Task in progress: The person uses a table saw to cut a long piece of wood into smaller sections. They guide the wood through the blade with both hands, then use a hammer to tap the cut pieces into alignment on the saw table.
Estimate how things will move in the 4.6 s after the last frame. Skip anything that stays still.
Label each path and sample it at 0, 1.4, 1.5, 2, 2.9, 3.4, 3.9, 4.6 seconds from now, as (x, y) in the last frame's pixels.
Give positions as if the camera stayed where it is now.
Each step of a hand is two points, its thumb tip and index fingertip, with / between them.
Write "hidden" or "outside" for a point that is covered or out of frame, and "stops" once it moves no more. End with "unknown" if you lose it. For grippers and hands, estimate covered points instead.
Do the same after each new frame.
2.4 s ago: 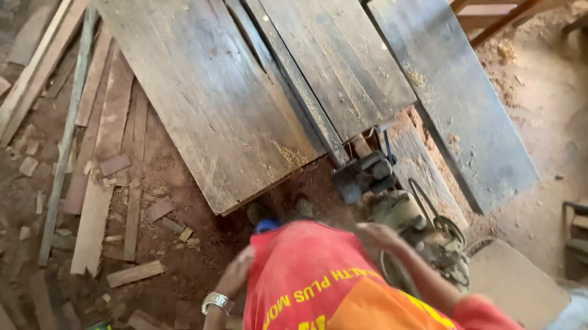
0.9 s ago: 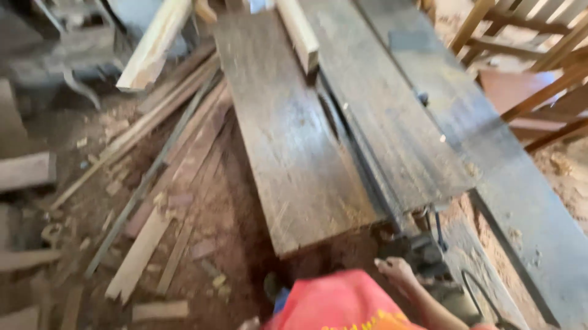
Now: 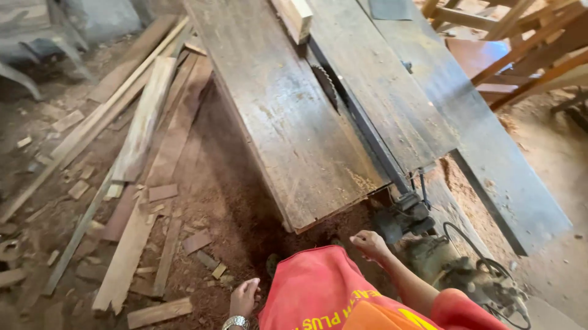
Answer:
left hand: (257, 278)/(261, 283) (358, 229)/(358, 231) (354, 224)/(354, 228) (348, 219)/(342, 221) (296, 196)/(289, 202) (305, 214)/(290, 226) (273, 238)/(274, 240) (256, 215)/(257, 218)
right hand: (352, 239)/(355, 244) (418, 163)/(416, 164) (417, 162)/(415, 162) (414, 156)/(413, 156) (426, 157)/(424, 172) (407, 138)/(407, 135) (351, 151)/(351, 142) (315, 138)/(316, 123)

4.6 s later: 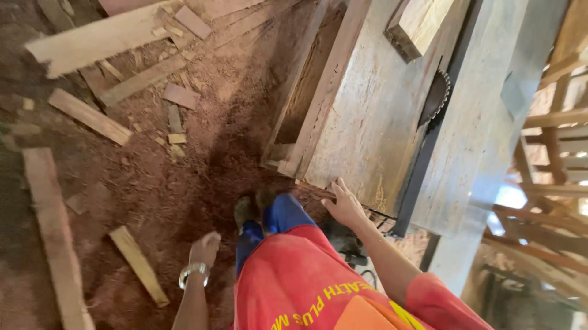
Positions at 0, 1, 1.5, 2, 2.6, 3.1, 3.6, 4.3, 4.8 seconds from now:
left hand: (217, 237)/(217, 235) (235, 60)/(228, 69) outside outside outside outside outside outside outside
right hand: (323, 203)/(335, 184) (302, 196)/(309, 198) (354, 14)/(371, 27) outside outside outside outside outside outside

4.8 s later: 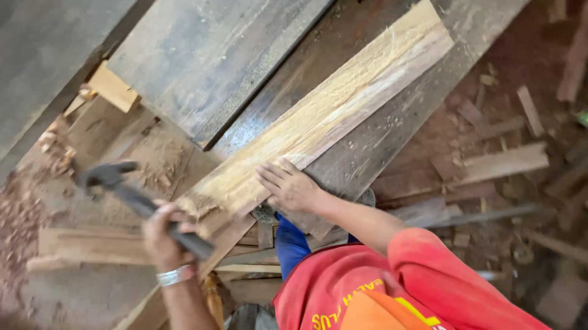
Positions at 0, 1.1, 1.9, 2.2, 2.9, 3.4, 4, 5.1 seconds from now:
claw hammer: (142, 205) outside (587, 32) (586, 26) (562, 47) (545, 48) (567, 30) outside
left hand: (170, 206)/(162, 202) (551, 77)/(551, 86) (512, 38)/(513, 50) (541, 13)/(541, 23) (522, 19)/(528, 37) (511, 22)/(512, 41) (502, 22)/(507, 42) (507, 32)/(507, 30)
right hand: (268, 198)/(256, 173) (580, 104)/(579, 102) (557, 68)/(558, 69) (560, 73)/(571, 78) (549, 86)/(545, 88) (536, 86)/(541, 89) (547, 78)/(558, 84) (576, 65)/(581, 69)

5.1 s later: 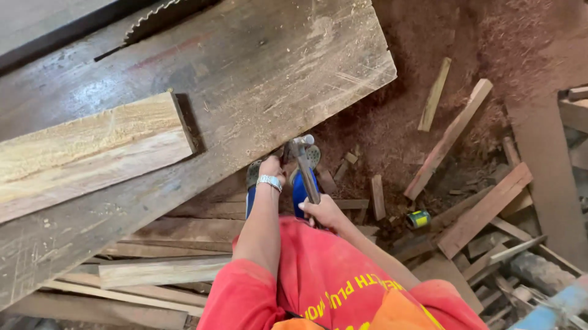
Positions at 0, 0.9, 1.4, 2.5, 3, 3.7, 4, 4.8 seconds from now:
claw hammer: (306, 171) (374, 191) (426, 162) (436, 68) (418, 35) (306, 111) (310, 122) (280, 122)
small metal nail: hidden hidden hidden hidden hidden hidden (261, 232) (243, 215)
left hand: (282, 147)/(285, 144) (272, 152)/(279, 153) (270, 162)/(271, 155) (381, 172)/(381, 171) (404, 202)/(403, 204) (379, 236)/(370, 232) (259, 227)/(254, 226) (242, 214)/(237, 214)
right hand: (301, 205)/(306, 210) (358, 216)/(360, 220) (427, 191)/(434, 195) (456, 90)/(453, 100) (429, 64)/(429, 61) (331, 123)/(331, 118) (330, 131)/(328, 128) (307, 133)/(299, 129)

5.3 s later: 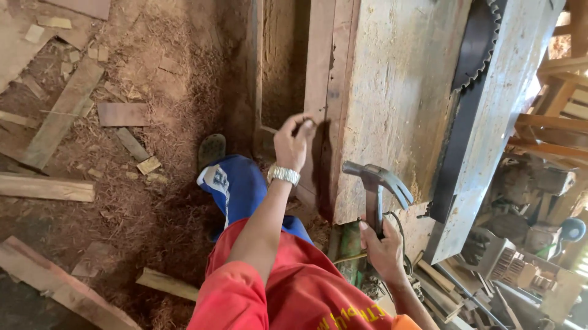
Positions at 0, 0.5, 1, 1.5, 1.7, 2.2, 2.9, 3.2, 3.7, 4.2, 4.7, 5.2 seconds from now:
claw hammer: (374, 204) (371, 199) (381, 173) (381, 156) (385, 144) (375, 157) (360, 109) (325, 85) (321, 89) (319, 87) (320, 94) (322, 102)
small metal nail: (313, 123) (325, 96) (316, 53) (315, 46) (304, 51) (311, 96) (292, 82) (289, 76) (288, 83) (287, 80) (286, 80) hidden
left hand: (311, 124)/(312, 118) (323, 99)/(322, 93) (313, 51)/(314, 47) (313, 47)/(313, 41) (303, 51)/(304, 46) (306, 97)/(306, 94) (290, 82)/(289, 74) (286, 80)/(284, 73) stops
right hand: (363, 224)/(362, 219) (364, 221)/(364, 216) (374, 197)/(375, 200) (377, 180)/(378, 175) (380, 169)/(387, 159) (372, 182)/(381, 166) (361, 137)/(373, 108) (336, 111)/(340, 76) (334, 113)/(336, 80) (335, 114)/(334, 78) (331, 115)/(333, 79) (332, 117)/(336, 86)

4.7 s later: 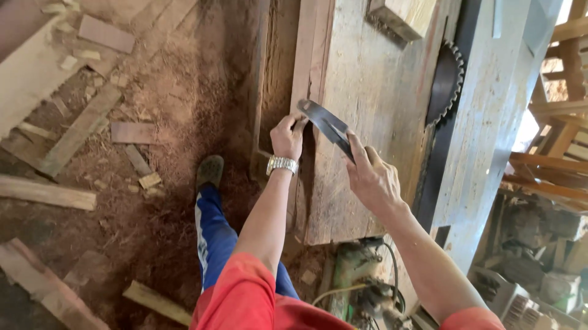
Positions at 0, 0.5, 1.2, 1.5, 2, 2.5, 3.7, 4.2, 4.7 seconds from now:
claw hammer: (333, 134) (333, 141) (366, 182) (343, 187) (343, 187) (343, 187) (483, 203) (490, 219) hidden
left hand: (304, 119)/(302, 115) (303, 119)/(303, 113) (313, 245)/(298, 236) (307, 241)/(295, 233) (315, 245)/(296, 240) (320, 249)/(302, 241) (316, 278)/(305, 287) (319, 289)/(308, 293) outside
right hand: (345, 162)/(351, 130) (345, 163)/(352, 135) (404, 232)/(414, 218) (398, 288)/(396, 279) (409, 298)/(404, 309) (403, 268)/(406, 257) (473, 228)/(472, 230) (476, 245)/(487, 248) (314, 305)/(316, 295)

